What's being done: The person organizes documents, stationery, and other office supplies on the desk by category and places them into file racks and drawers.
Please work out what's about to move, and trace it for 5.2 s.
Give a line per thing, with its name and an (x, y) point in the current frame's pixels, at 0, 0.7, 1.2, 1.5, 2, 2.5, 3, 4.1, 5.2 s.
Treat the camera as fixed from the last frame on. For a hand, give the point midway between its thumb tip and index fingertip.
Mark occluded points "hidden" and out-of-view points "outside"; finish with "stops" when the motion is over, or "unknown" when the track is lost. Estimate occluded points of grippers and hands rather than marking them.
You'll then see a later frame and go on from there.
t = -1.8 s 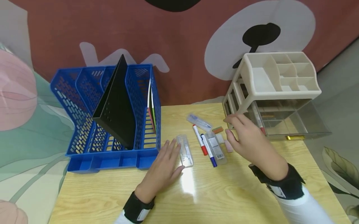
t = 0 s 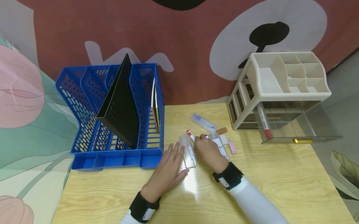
white marker with red cap: (192, 138) (199, 145) (212, 148) (223, 149) (244, 145) (282, 129) (291, 118) (283, 119) (275, 120)
right hand: (200, 144) (202, 150) (214, 150) (224, 150) (245, 147) (285, 133) (295, 122) (285, 119) (276, 117)

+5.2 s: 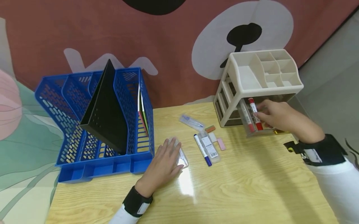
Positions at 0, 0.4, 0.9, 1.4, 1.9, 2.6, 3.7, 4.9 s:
white marker with blue cap: (203, 150) (203, 150) (203, 150) (203, 150) (200, 148) (193, 141) (189, 144) (221, 128)
left hand: (183, 155) (180, 156) (177, 157) (177, 160) (178, 162) (178, 164) (178, 163) (182, 158)
right hand: (258, 112) (256, 112) (230, 119) (208, 130) (202, 143) (200, 149) (196, 152) (225, 136)

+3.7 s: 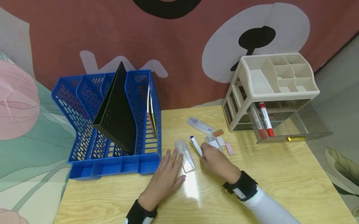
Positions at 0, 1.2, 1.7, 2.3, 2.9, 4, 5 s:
white marker with blue cap: (197, 147) (231, 134) (258, 124) (279, 118) (285, 117) (279, 118) (271, 120)
left hand: (185, 166) (189, 161) (191, 159) (196, 163) unknown
right hand: (204, 155) (234, 141) (262, 130) (285, 122) (293, 121) (282, 122) (274, 122)

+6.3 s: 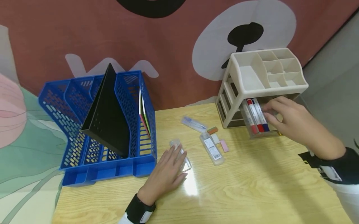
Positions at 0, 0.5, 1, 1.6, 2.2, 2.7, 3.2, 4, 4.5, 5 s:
upper translucent drawer with gold handle: (272, 118) (272, 118) (272, 118) (279, 116) (279, 116) hidden hidden (270, 106) (269, 101) (269, 100)
left hand: (187, 164) (184, 167) (185, 166) (184, 166) (185, 166) (184, 166) (184, 165) (183, 168) stops
right hand: (266, 114) (278, 118) (290, 125) (296, 136) (292, 134) unknown

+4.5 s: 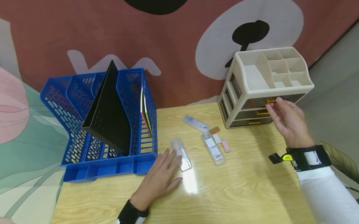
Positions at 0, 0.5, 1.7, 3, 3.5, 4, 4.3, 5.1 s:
middle translucent drawer with gold handle: (261, 114) (261, 114) (261, 114) (268, 123) (269, 125) stops
left hand: (183, 168) (182, 168) (187, 161) (194, 158) (193, 158) unknown
right hand: (281, 99) (280, 101) (268, 110) (279, 134) unknown

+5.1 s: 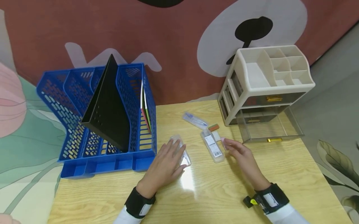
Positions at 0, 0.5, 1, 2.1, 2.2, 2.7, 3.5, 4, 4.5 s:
pink eraser: (224, 142) hidden hidden hidden hidden hidden (250, 126) (260, 120) (256, 121)
left hand: (187, 156) (182, 158) (179, 160) (185, 160) (186, 160) (187, 158) (186, 155) (191, 154) (197, 156)
right hand: (229, 144) (224, 145) (223, 143) (216, 144) (214, 144) (217, 142) (249, 125) (257, 119) (253, 122)

